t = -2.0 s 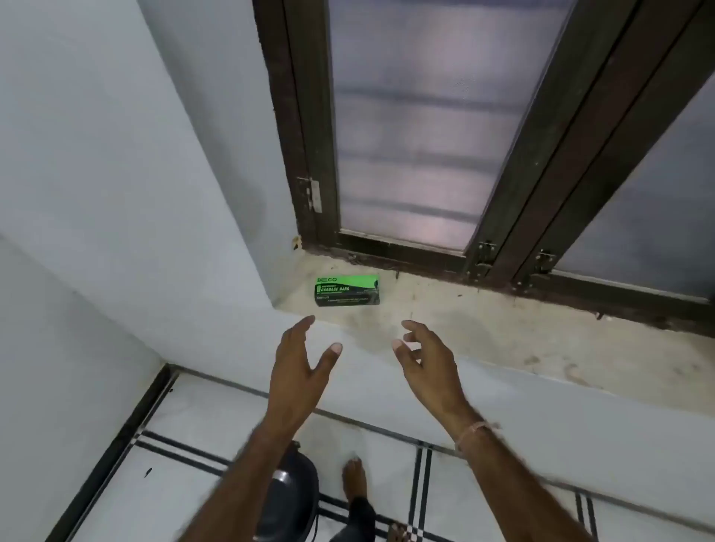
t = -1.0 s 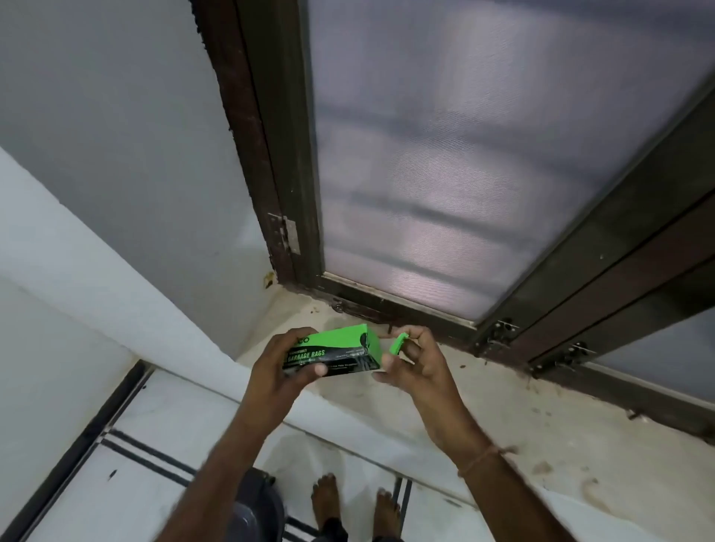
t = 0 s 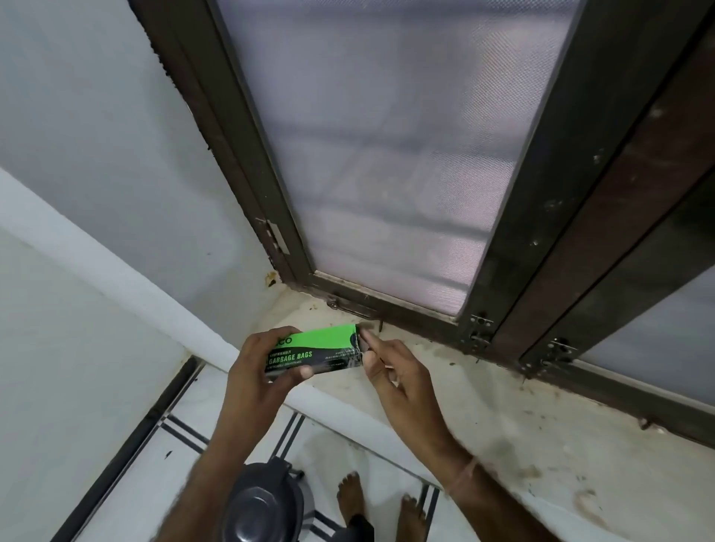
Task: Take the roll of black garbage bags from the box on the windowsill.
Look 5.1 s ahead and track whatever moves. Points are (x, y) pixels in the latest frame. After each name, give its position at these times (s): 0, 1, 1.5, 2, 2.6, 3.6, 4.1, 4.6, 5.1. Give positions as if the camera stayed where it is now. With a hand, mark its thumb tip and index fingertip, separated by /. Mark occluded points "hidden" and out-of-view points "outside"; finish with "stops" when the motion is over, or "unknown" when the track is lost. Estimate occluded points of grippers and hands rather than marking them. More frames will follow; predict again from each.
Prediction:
roll of black garbage bags: hidden (398, 367) (389, 354) (360, 385) (337, 444) outside outside outside outside
left hand: (310, 367)/(299, 334) (304, 358)/(305, 326) (304, 361)/(287, 306) (349, 358)/(364, 355) (322, 395)/(360, 398) (182, 504)/(247, 494) (165, 509)/(237, 508) (170, 512)/(241, 512) (164, 515)/(238, 515)
right hand: (366, 353)/(361, 327) (409, 369)/(404, 357) (400, 358)/(397, 341) (361, 361)/(361, 367) (384, 380)/(374, 393) (216, 512)/(224, 524) (217, 514)/(227, 530) (257, 505)/(255, 526) (243, 514)/(250, 541)

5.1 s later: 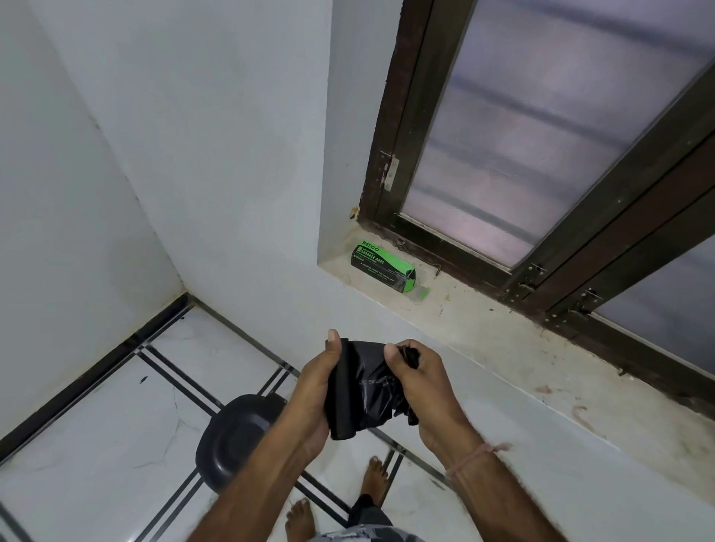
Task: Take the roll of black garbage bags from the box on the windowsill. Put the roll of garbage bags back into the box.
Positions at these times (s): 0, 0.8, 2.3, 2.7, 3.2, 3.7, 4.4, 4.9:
roll of black garbage bags: (341, 390) (336, 398) (325, 392) (333, 386) (316, 379) (370, 331) (459, 287) (459, 274)
single black garbage bag: hidden hidden (373, 402) (381, 385) (404, 397) (409, 385) (484, 328) (480, 314)
left hand: (334, 328)/(368, 352) (335, 333)/(361, 358) (329, 326)/(362, 362) (314, 329)/(342, 352) (305, 325)/(318, 336) (338, 301)/(346, 309) (380, 281)/(385, 247) (388, 281)/(386, 254)
right hand: (384, 344)/(385, 365) (364, 355)/(364, 359) (369, 348)/(367, 381) (389, 331)/(382, 355) (392, 331)/(369, 353) (377, 327)/(371, 316) (472, 288)/(467, 283) (469, 274)/(466, 272)

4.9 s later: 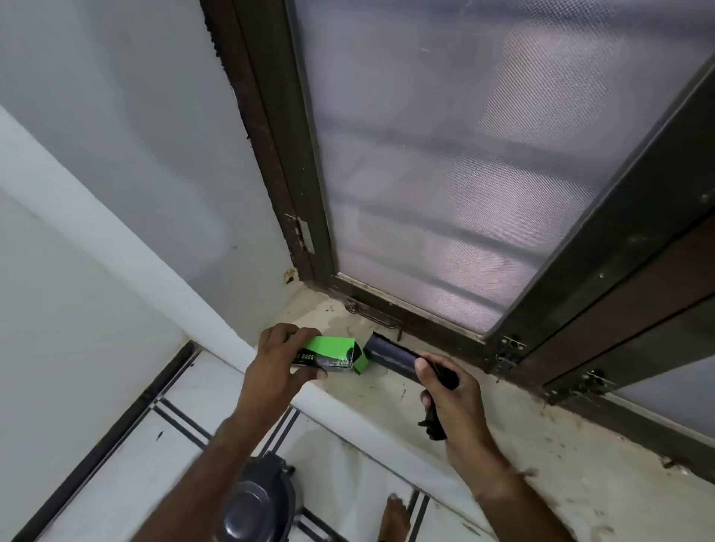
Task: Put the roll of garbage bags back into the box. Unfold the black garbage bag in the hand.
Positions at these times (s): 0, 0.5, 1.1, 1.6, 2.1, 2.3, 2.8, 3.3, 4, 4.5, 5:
green and black garbage bag box: (324, 353) (314, 352) (330, 364) (338, 368) (343, 374) (345, 376) (351, 382) (350, 377) (340, 347) stops
roll of black garbage bags: (404, 361) (389, 380) (391, 368) hidden hidden hidden hidden hidden hidden hidden hidden
single black garbage bag: (433, 420) (437, 424) (427, 416) (418, 384) (444, 401) (437, 400) (423, 386) (418, 390) (406, 409) (284, 451) outside
left hand: (323, 371)/(319, 335) (317, 368)/(309, 334) (334, 383)/(329, 347) (345, 384)/(331, 350) (345, 393)/(333, 355) (347, 396)/(338, 357) (353, 400)/(348, 359) (352, 393)/(348, 356) (355, 376)/(339, 356) (266, 420)/(286, 424) outside
right hand: (417, 361)/(415, 355) (406, 374)/(400, 366) (401, 362)/(396, 356) (386, 369)/(390, 349) (418, 357)/(409, 349) (402, 371)/(396, 351) (385, 383)/(389, 375) (386, 377)/(388, 362) (398, 356)/(382, 378) (288, 414)/(282, 430) (101, 539)/outside

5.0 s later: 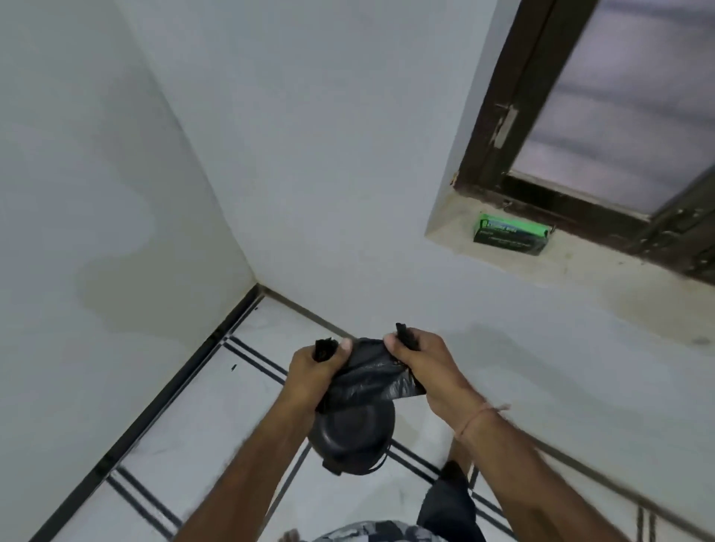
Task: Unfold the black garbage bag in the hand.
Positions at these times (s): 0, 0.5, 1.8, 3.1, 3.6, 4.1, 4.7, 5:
single black garbage bag: (366, 373) (249, 428) (122, 525) (163, 482) (144, 461) (208, 399) (204, 436) (197, 427)
left hand: (352, 336)/(356, 351) (210, 400)/(212, 399) (153, 399)/(194, 410) (166, 440)/(173, 462) (142, 401)/(160, 423) (147, 361)/(183, 377) (159, 355)/(199, 375) (167, 362)/(198, 382)
right hand: (383, 339)/(384, 349) (288, 388)/(292, 403) (141, 407)/(147, 413) (235, 387)/(215, 406) (179, 410)/(162, 426) (260, 417)/(240, 413) (140, 445)/(176, 407) (198, 406)/(207, 431)

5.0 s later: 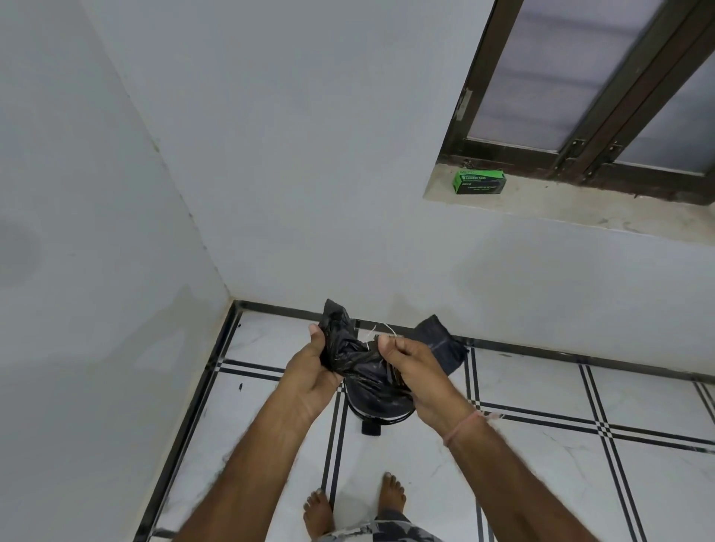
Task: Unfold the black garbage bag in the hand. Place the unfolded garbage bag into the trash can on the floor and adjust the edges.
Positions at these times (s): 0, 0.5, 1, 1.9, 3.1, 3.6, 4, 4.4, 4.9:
single black garbage bag: (369, 358) (372, 361) (377, 359) (367, 375) (353, 346) (348, 351) (353, 360) (364, 354) (380, 376)
left hand: (318, 325)/(348, 331) (321, 328)/(347, 348) (304, 346)/(324, 359) (274, 352)/(296, 373) (316, 315)/(339, 341) (301, 315)/(325, 344) (283, 308)/(312, 320) (312, 316)/(330, 328) (344, 344)/(354, 358)
right hand: (373, 337)/(373, 361) (411, 329)/(392, 345) (439, 335)/(415, 345) (444, 329)/(433, 328) (379, 350)/(388, 370) (385, 347)/(395, 364) (408, 318)/(399, 338) (413, 323)/(399, 334) (425, 350)/(413, 356)

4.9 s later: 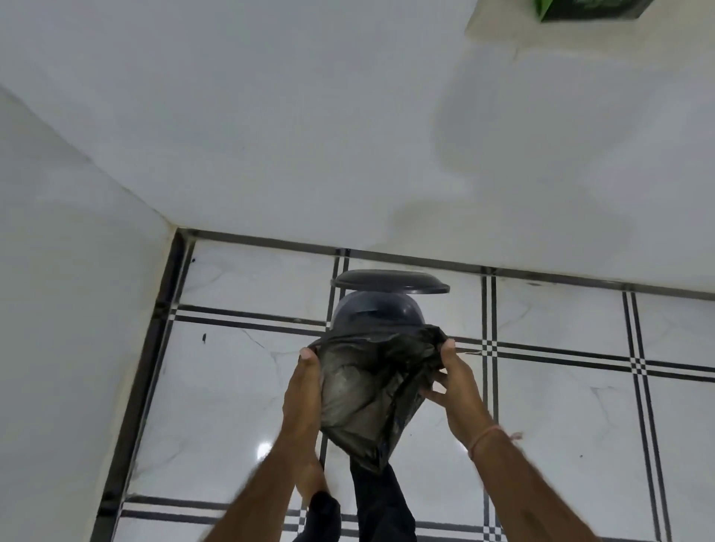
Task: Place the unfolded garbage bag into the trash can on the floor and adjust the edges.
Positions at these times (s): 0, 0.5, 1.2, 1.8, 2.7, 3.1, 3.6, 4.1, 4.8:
single black garbage bag: (371, 386) (369, 342) (374, 346) (373, 338) (375, 338) (376, 328) stops
left hand: (305, 344)/(330, 350) (334, 318)/(342, 319) (354, 326)/(344, 304) (354, 310)/(357, 323) (341, 293)/(343, 307) (346, 286)/(342, 301) (331, 308)/(333, 319) stops
right hand: (448, 339)/(425, 340) (419, 317)/(405, 323) (417, 324)/(415, 324) (393, 324)/(399, 313) (409, 308)/(411, 300) (408, 298)/(409, 301) (426, 322)/(431, 322) (400, 319)/(421, 325) (428, 299)/(422, 317)

